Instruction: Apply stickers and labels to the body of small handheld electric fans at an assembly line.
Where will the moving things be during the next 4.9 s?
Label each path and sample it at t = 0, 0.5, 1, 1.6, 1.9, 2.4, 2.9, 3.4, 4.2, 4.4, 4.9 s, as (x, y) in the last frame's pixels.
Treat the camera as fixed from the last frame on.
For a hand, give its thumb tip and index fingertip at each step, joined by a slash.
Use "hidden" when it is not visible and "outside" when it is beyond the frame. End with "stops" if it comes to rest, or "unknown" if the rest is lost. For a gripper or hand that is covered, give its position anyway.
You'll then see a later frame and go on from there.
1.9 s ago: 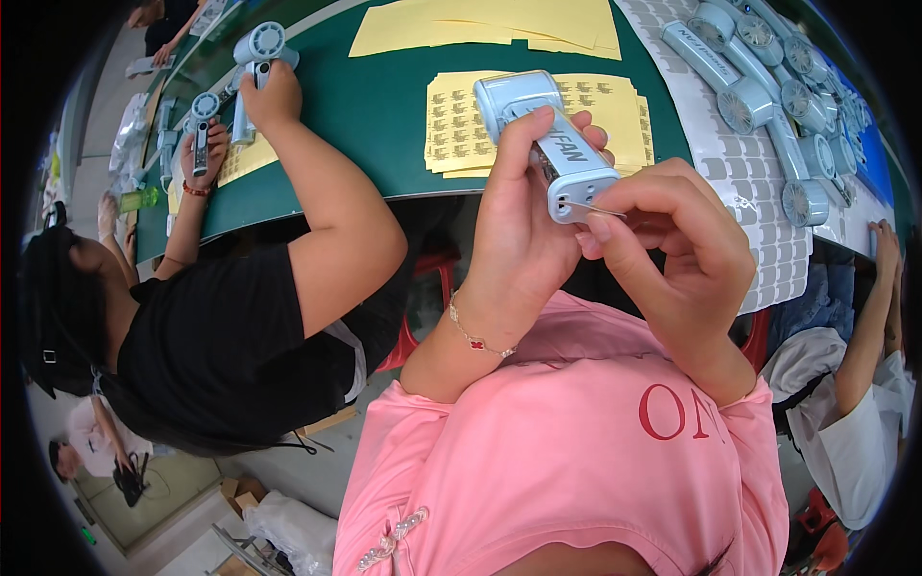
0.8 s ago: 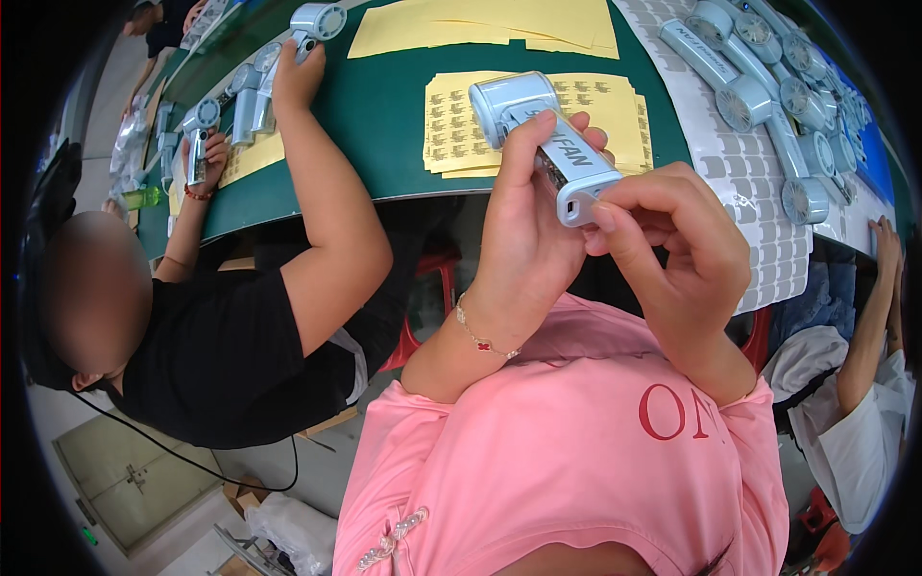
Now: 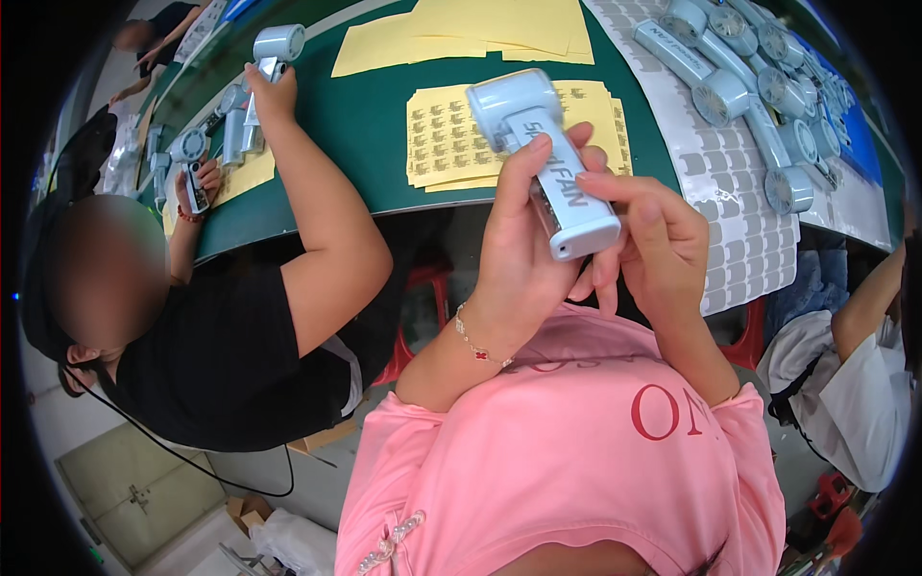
light blue handheld fan: (545, 158) (498, 99) (550, 103) (515, 104) (544, 120) (563, 133) (561, 138) (559, 142) (382, 60) (383, 85) (379, 88)
light blue handheld fan: hidden hidden hidden hidden hidden hidden hidden hidden hidden outside (600, 90)
small white label applicator tab: hidden (574, 142) (601, 157) (631, 175) (589, 223) (592, 230) (587, 235) (582, 239) hidden hidden hidden
small clear printed label: hidden hidden hidden (618, 185) (574, 236) (574, 239) (570, 245) (568, 248) hidden hidden hidden
left hand: (522, 137)/(585, 129) (492, 64)/(537, 94) (585, 108)/(532, 124) (530, 80)/(552, 105) (506, 78)/(604, 111) (516, 82)/(626, 121) unknown
right hand: (616, 217)/(587, 183) (605, 158)/(594, 144) (589, 157)/(597, 151) (630, 181)/(631, 172) (594, 222)/(599, 213) (599, 230)/(605, 219) (596, 235)/(602, 224) (588, 245)/(603, 238) outside outside (618, 142)/(670, 39)

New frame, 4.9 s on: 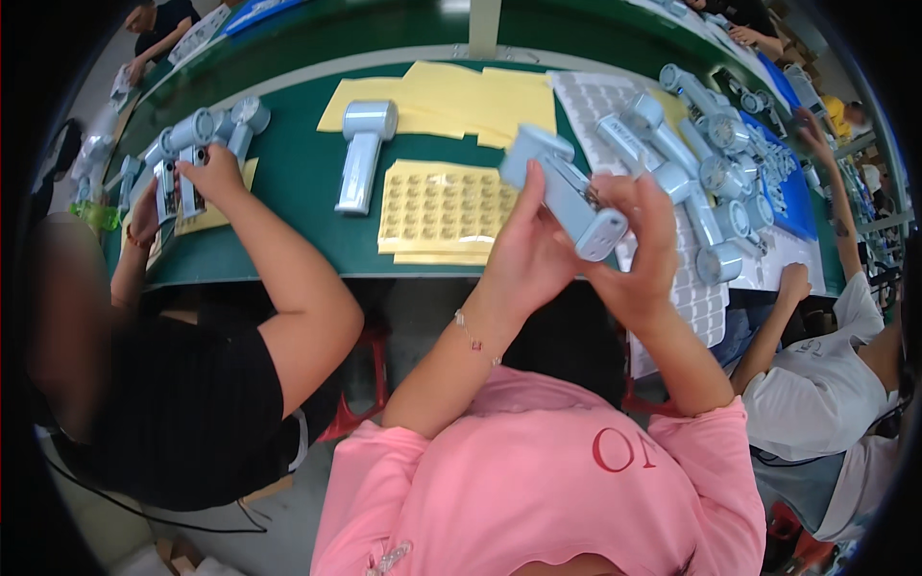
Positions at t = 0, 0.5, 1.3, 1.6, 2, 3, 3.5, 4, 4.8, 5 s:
light blue handheld fan: (565, 192) (484, 180) (495, 184) (492, 183) (493, 207) (515, 214) (510, 220) (451, 204) (463, 185) (452, 190)
small white label applicator tab: hidden hidden hidden (522, 248) (533, 292) (526, 295) (520, 297) (572, 234) (528, 232) (518, 232)
small clear printed label: hidden hidden hidden hidden (522, 302) (516, 302) (510, 302) (469, 280) hidden hidden
left hand: (526, 158)/(600, 170) (508, 185)/(474, 192) (523, 200)/(475, 205) (520, 195)/(473, 207) (449, 163)/(529, 192) (475, 173)/(541, 203) (469, 177)/(537, 206) (418, 177)/(473, 194) (476, 189)/(450, 198) (443, 178)/(454, 188)
right hand: (572, 235)/(633, 157) (540, 226)/(545, 226) (522, 223)/(533, 226) (535, 247)/(541, 243) (541, 290)/(544, 285) (534, 293)/(541, 291) (526, 299)/(538, 293) (582, 238)/(579, 237) (529, 234)/(536, 217) (613, 228)/(615, 219)

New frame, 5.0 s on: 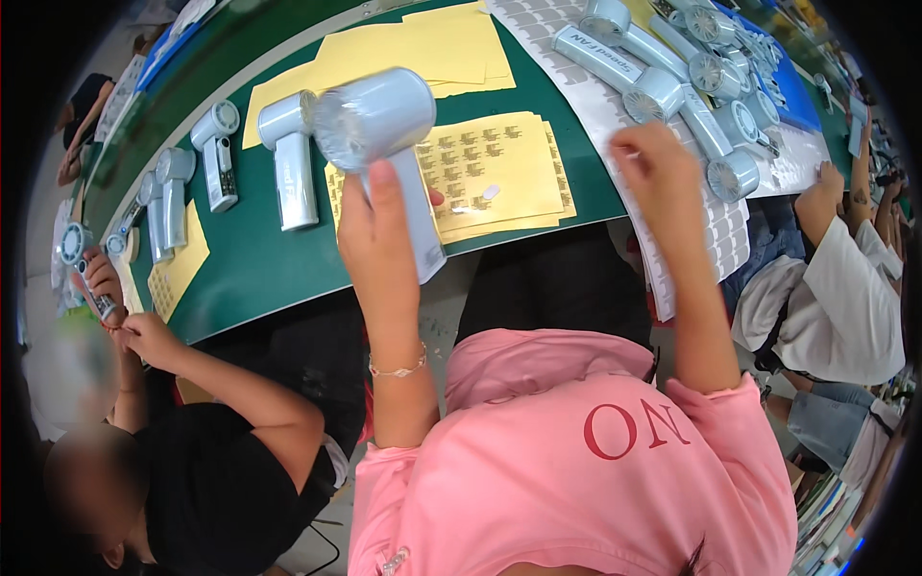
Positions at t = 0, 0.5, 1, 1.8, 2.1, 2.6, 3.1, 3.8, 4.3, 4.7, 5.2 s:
light blue handheld fan: (395, 166) (463, 166) (468, 163) (438, 193) (435, 187) (453, 184) (461, 201) (468, 202) stops
gray base sticker: hidden hidden hidden hidden hidden (642, 276) (517, 285) (513, 289) (515, 293) (516, 296) (513, 289)
left hand: (375, 157)/(400, 160) (402, 134)/(496, 139) (418, 128)/(493, 133) (392, 159)/(440, 138) (376, 165)/(448, 141) (395, 151)/(456, 145) (410, 160)/(472, 153) (424, 162)/(493, 156) (426, 163)/(495, 160) (428, 169)/(496, 162) (422, 166)/(485, 157)
right hand: (608, 155)/(608, 144) (643, 171)/(642, 160) (646, 171)/(648, 158) (648, 171)/(652, 161) (650, 179)/(651, 167) (657, 269)/(660, 254) (529, 287)/(537, 268) (523, 288)/(537, 273) unknown

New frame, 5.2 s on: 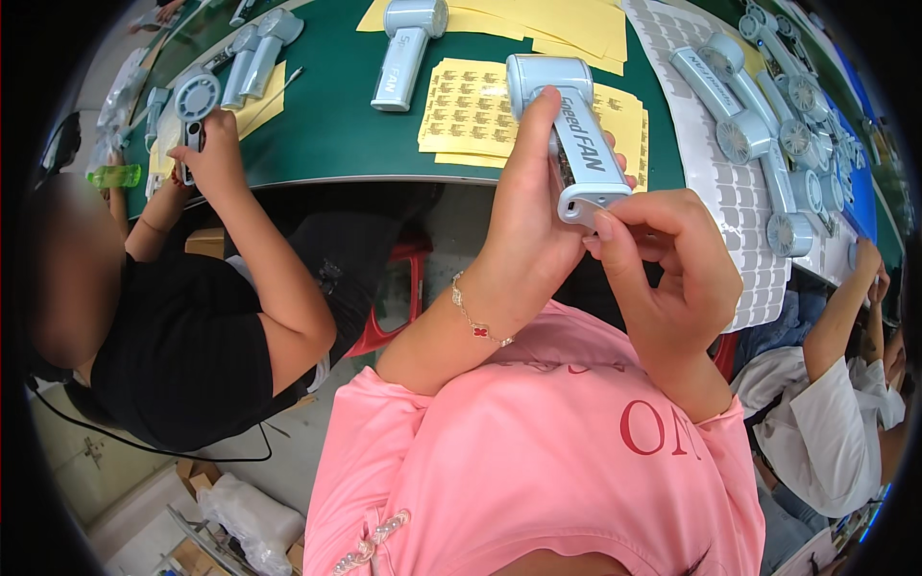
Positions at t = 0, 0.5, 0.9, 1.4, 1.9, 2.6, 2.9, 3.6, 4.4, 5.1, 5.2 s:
light blue handheld fan: (571, 134) (571, 143) (553, 140) (479, 18) (475, 39) (469, 35) stops
light blue handheld fan: hidden hidden hidden outside outside (618, 114) (583, 95) (534, 71) (503, 56) (503, 50) (492, 68)
left hand: (540, 89)/(590, 110) (544, 95)/(593, 118) (531, 104)/(581, 115) (496, 39)/(456, 30) (502, 89)/(445, 36) (593, 73)/(657, 123) (543, 83)/(603, 100) (487, 52)/(573, 73) (456, 44)/(530, 51) (467, 50)/(526, 57) (479, 54)/(528, 59)
right hand: (597, 220)/(618, 208) (600, 218)/(622, 212) (598, 214)/(675, 128) outside (722, 4)/outside (654, 96)/(642, 60) (702, 24)/(704, 22) (691, 41)/(695, 30) (697, 43)/(694, 28) (698, 45)/(699, 33) (699, 46)/(699, 35)

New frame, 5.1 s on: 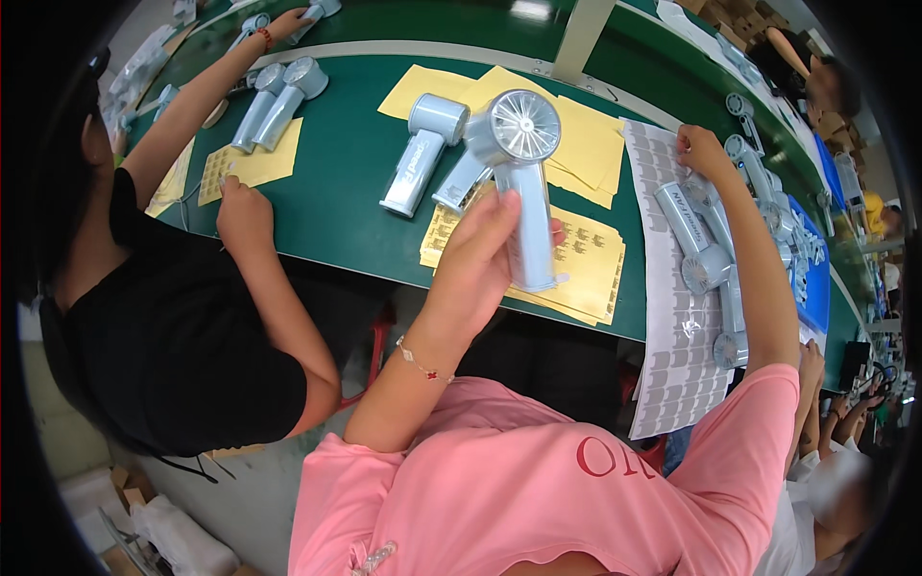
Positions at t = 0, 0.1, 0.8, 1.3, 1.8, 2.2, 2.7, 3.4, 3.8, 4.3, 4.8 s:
light blue handheld fan: (521, 184) (508, 199) (512, 213) (515, 223) (547, 270) (556, 273) (557, 273) (554, 276) (554, 277) (542, 280) (595, 272)
gray base sticker: hidden hidden hidden (612, 356) (584, 347) (585, 350) (586, 349) (587, 347) (586, 348) (605, 353) hidden
left hand: (493, 182)/(538, 192) (501, 186)/(539, 193) (502, 190)/(546, 203) (499, 192)/(529, 197) (540, 231)/(581, 245) (550, 233)/(586, 250) (548, 231)/(585, 250) (543, 235)/(580, 252) (545, 238)/(582, 256) (536, 257)/(573, 258) (573, 224)/(607, 253)
right hand: (681, 162)/(685, 151) (682, 163)/(685, 152) (683, 153)/(684, 145) (624, 352)/(645, 309) (589, 354)/(600, 336) (591, 358)/(604, 342) unknown

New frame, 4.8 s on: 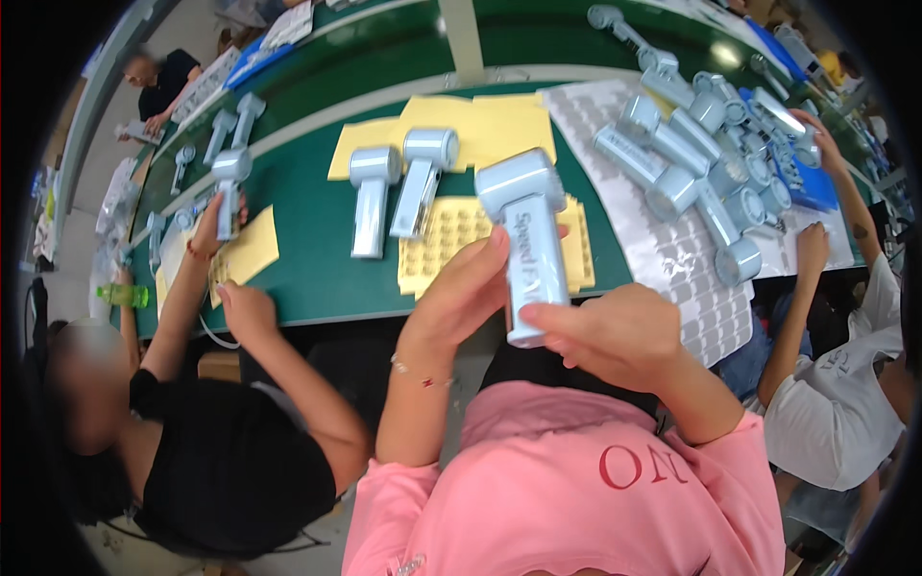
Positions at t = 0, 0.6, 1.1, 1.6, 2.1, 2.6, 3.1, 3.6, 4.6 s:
light blue handheld fan: (527, 242) (444, 205) (437, 236) (441, 255) (486, 242) (488, 241) (490, 255) (493, 260) (501, 271)
light blue handheld fan: (615, 24) (604, 21) (588, 104) (590, 118) stops
small white label applicator tab: hidden (519, 253) (519, 253) (522, 261) (531, 256) (523, 283) (510, 325) (515, 348) (512, 351)
small clear printed label: hidden hidden hidden hidden hidden hidden (511, 334) (513, 350) (511, 354)
left hand: (485, 209)/(550, 220) (432, 203)/(467, 207) (401, 235)/(468, 227) (430, 234)/(458, 237) (501, 236)/(487, 243) (508, 238)/(486, 245) (460, 215)/(516, 233) unknown
right hand: (546, 336)/(525, 311) (613, 29)/(616, 28) (615, 126)/(611, 95) (539, 260)/(543, 251) (545, 262)/(552, 258) (544, 268)/(550, 261) (529, 330)/(533, 318) (532, 343)/(537, 330) (528, 347)/(531, 332)

